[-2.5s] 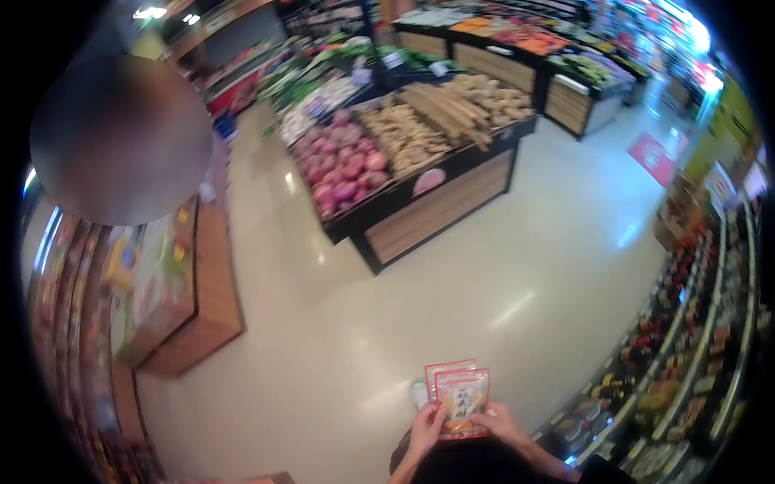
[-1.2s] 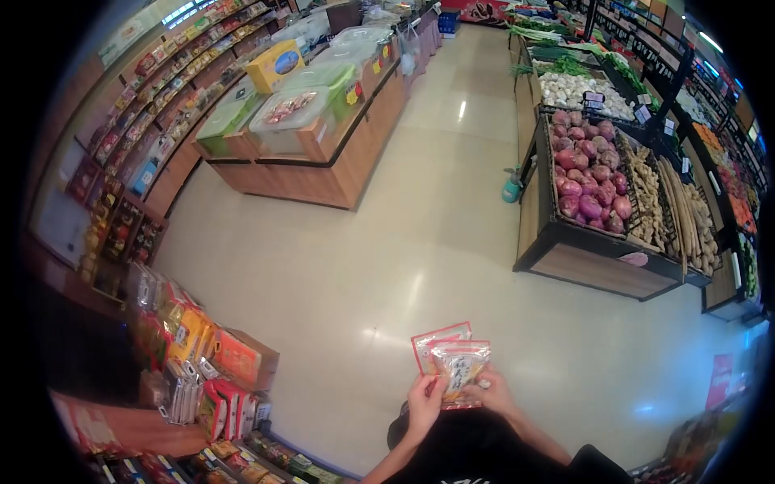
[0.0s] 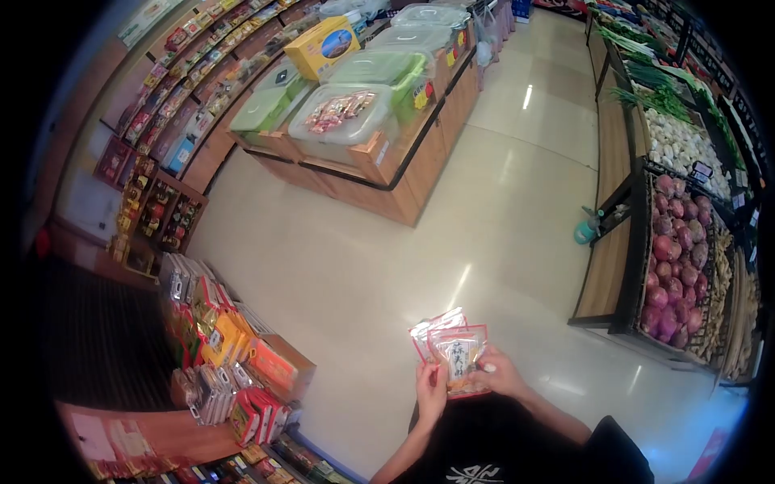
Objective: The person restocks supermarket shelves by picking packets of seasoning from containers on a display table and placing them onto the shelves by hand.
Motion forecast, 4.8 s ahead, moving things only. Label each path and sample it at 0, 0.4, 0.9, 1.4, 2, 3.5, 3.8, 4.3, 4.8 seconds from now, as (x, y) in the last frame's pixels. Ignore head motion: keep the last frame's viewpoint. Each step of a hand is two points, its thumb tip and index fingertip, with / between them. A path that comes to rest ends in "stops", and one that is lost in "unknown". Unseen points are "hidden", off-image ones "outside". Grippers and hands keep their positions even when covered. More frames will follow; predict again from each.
red-edged fried garlic packets: (455, 355) (374, 292) (335, 243) (330, 167) (324, 125) (300, 93) (321, 84) stops
crumpled white tissue: (489, 368) (425, 305) (381, 258) (358, 187) (352, 140) (312, 111) (337, 104) hidden hidden
left hand: (443, 368)/(442, 372) (370, 312)/(375, 312) (344, 269)/(347, 270) (332, 197)/(333, 198) (321, 151)/(326, 152) (301, 114)/(302, 112) (314, 107)/(317, 102) (312, 110)/(316, 104) (309, 133)/(316, 133)
right hand: (469, 378)/(476, 369) (405, 313)/(408, 308) (362, 267)/(369, 261) (344, 194)/(348, 189) (339, 142)/(343, 145) (304, 109)/(310, 112) (331, 101)/(336, 105) (338, 101)/(348, 99) (315, 139)/(327, 132)

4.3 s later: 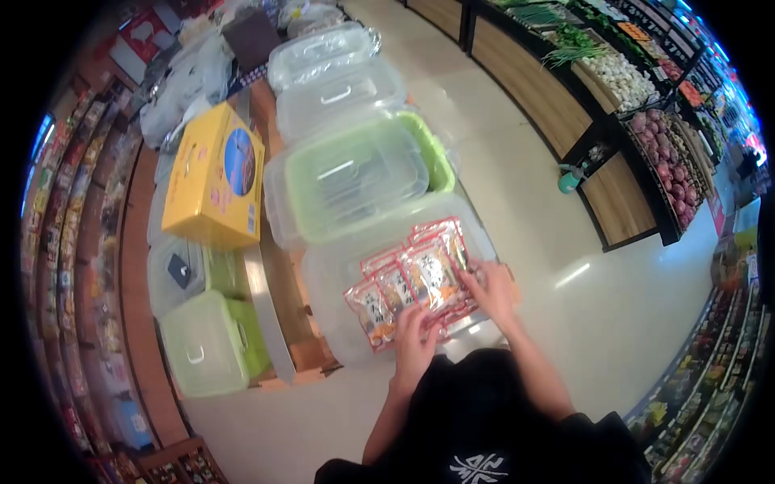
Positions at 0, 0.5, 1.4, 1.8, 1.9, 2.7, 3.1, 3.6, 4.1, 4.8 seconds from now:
red-edged fried garlic packets: (432, 277) (460, 279) hidden hidden hidden hidden hidden hidden hidden hidden
crumpled white tissue: hidden hidden (624, 405) (642, 409) (648, 406) (677, 384) (691, 387) (696, 391) (712, 381) (721, 380)
left hand: (437, 326)/(429, 312) (550, 362)/(548, 353) (624, 399)/(620, 398) (646, 401)/(641, 402) (652, 396)/(648, 397) (679, 378)/(676, 379) (694, 380)/(691, 380) (698, 387)/(696, 387) (714, 378)/(712, 379) (721, 371)/(720, 372)
right hand: (466, 278)/(473, 264) (542, 359)/(550, 337) (628, 409)/(634, 401) (642, 412)/(645, 410) (650, 408)/(652, 405) (681, 385)/(678, 385) (694, 385)/(690, 389) (699, 390)/(695, 392) (714, 383)/(712, 384) (722, 379)/(721, 379)

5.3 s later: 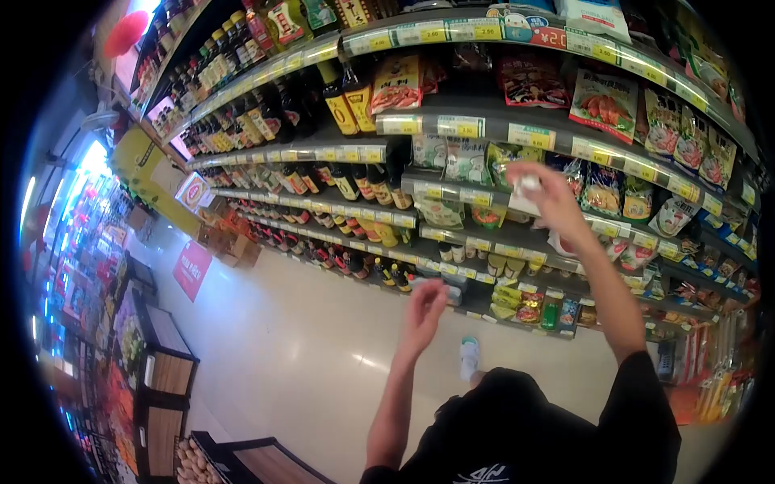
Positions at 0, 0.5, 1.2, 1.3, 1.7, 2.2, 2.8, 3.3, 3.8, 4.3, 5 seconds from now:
red-edged fried garlic packet: hidden hidden hidden hidden (469, 110) (431, 249) (397, 332) (406, 372) (441, 421) (467, 482) outside
left hand: (443, 297)/(440, 284) (459, 68)/(458, 63) (455, 50)/(457, 57) (448, 52)/(444, 58) (435, 134)/(441, 133) (417, 277)/(418, 276) (394, 350)/(394, 349) (407, 390)/(406, 395) (446, 434)/(445, 442) (491, 483)/outside outside
right hand: (524, 192)/(508, 168) (482, 32)/(480, 30) (494, 26)/(490, 26) (501, 26)/(495, 27) (483, 95)/(482, 101) (439, 243)/(432, 240) (410, 332)/(400, 332) (420, 375)/(411, 371) (457, 425)/(448, 421) (476, 478)/(466, 477) outside

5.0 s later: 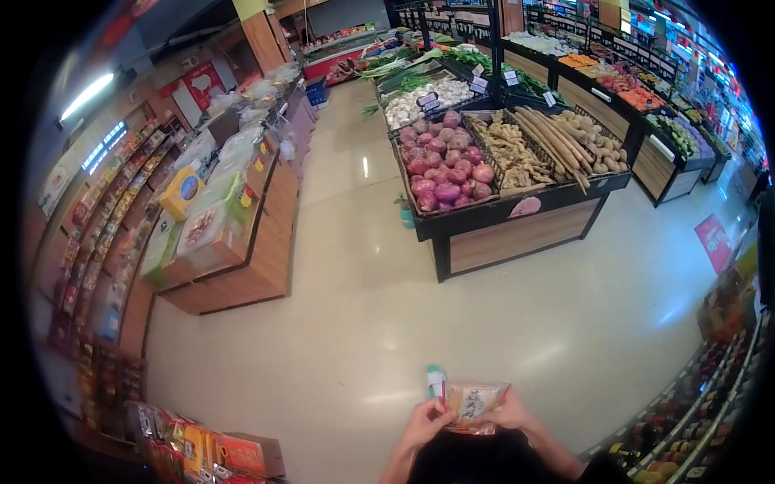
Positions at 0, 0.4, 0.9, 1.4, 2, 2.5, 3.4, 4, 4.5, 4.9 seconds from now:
red-edged fried garlic packet: (473, 407) (435, 365) (381, 328) (354, 322) (291, 281) (273, 275) (226, 255) (214, 252) (197, 260) (181, 276)
crumpled white tissue: hidden hidden (401, 317) (371, 309) (296, 265) (275, 260) hidden hidden hidden (179, 260)
left hand: (454, 412)/(443, 416) (420, 368)/(409, 369) (372, 341)/(364, 342) (340, 327)/(333, 332) (276, 285)/(271, 290) (261, 279)/(256, 282) (215, 255)/(216, 255) (202, 248)/(204, 248) (186, 259)/(188, 259) (173, 273)/(174, 273)
right hand: (475, 418)/(473, 400) (438, 372)/(437, 360) (385, 326)/(383, 323) (357, 319)/(357, 318) (288, 276)/(287, 276) (267, 270)/(268, 269) (222, 244)/(223, 246) (210, 241)/(210, 242) (190, 251)/(192, 251) (175, 266)/(175, 266)

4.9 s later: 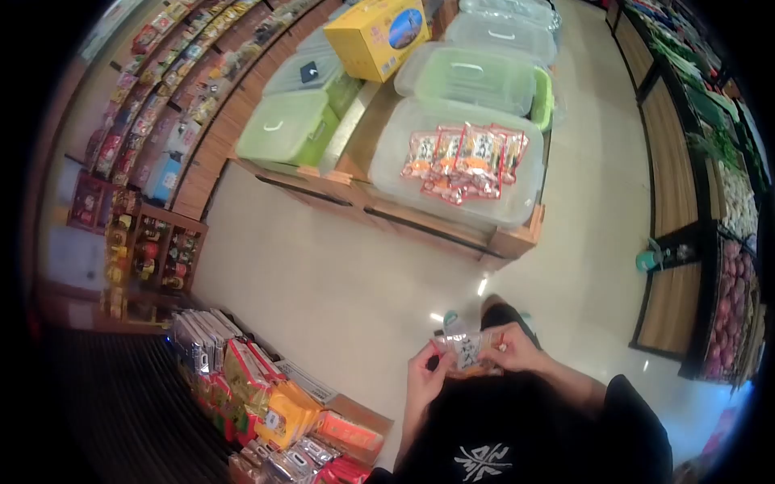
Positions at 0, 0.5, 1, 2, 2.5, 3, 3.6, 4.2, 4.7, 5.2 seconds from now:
red-edged fried garlic packets: (481, 154) (481, 154) (481, 154) (481, 154) (478, 160) (479, 167) (443, 197) (491, 279) (545, 365) (608, 427)
red-edged fried garlic packet: (466, 352) (449, 334) (413, 282) (401, 155) (407, 157) (407, 157) (407, 157) (407, 157) (407, 157) hidden
crumpled white tissue: (501, 347) hidden hidden hidden hidden hidden hidden (478, 331) (531, 410) (592, 469)
left hand: (453, 355)/(451, 348) (436, 337)/(437, 329) (397, 281)/(399, 269) (401, 151)/(396, 148) (443, 172)/(443, 151) (444, 176)/(451, 174) (417, 197)/(426, 198) (479, 258)/(490, 265) (565, 360)/(552, 358) (634, 421)/(621, 418)
right hand: (479, 356)/(475, 347) (453, 328)/(452, 323) (424, 274)/(424, 274) (482, 162)/(491, 160) (483, 177)/(500, 172) (457, 180)/(471, 177) (424, 219)/(438, 224) (477, 310)/(476, 317) (541, 394)/(533, 397) (604, 457)/(596, 460)

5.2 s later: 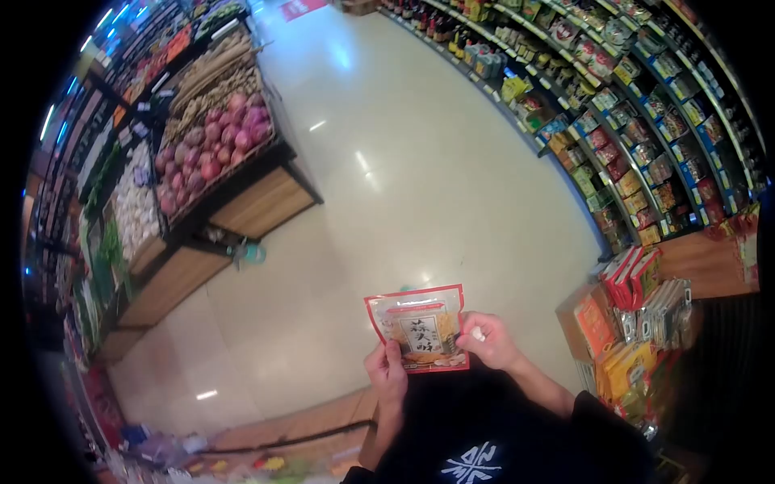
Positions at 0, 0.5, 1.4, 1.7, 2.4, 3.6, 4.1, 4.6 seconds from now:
red-edged fried garlic packets: (420, 329) (411, 222) (464, 83) (470, 61) (469, 15) (516, 0) outside outside
crumpled white tissue: (478, 334) (457, 236) (496, 96) (498, 66) hidden hidden hidden hidden
left hand: (392, 338)/(404, 351) (387, 233)/(394, 243) (442, 95)/(446, 103) (450, 76)/(452, 77) (458, 24)/(461, 26) (508, 8)/(507, 12) outside outside
right hand: (456, 340)/(466, 342) (435, 237)/(443, 240) (482, 93)/(485, 94) (483, 66)/(481, 63) (475, 19)/(475, 18) outside/(522, 1) outside outside

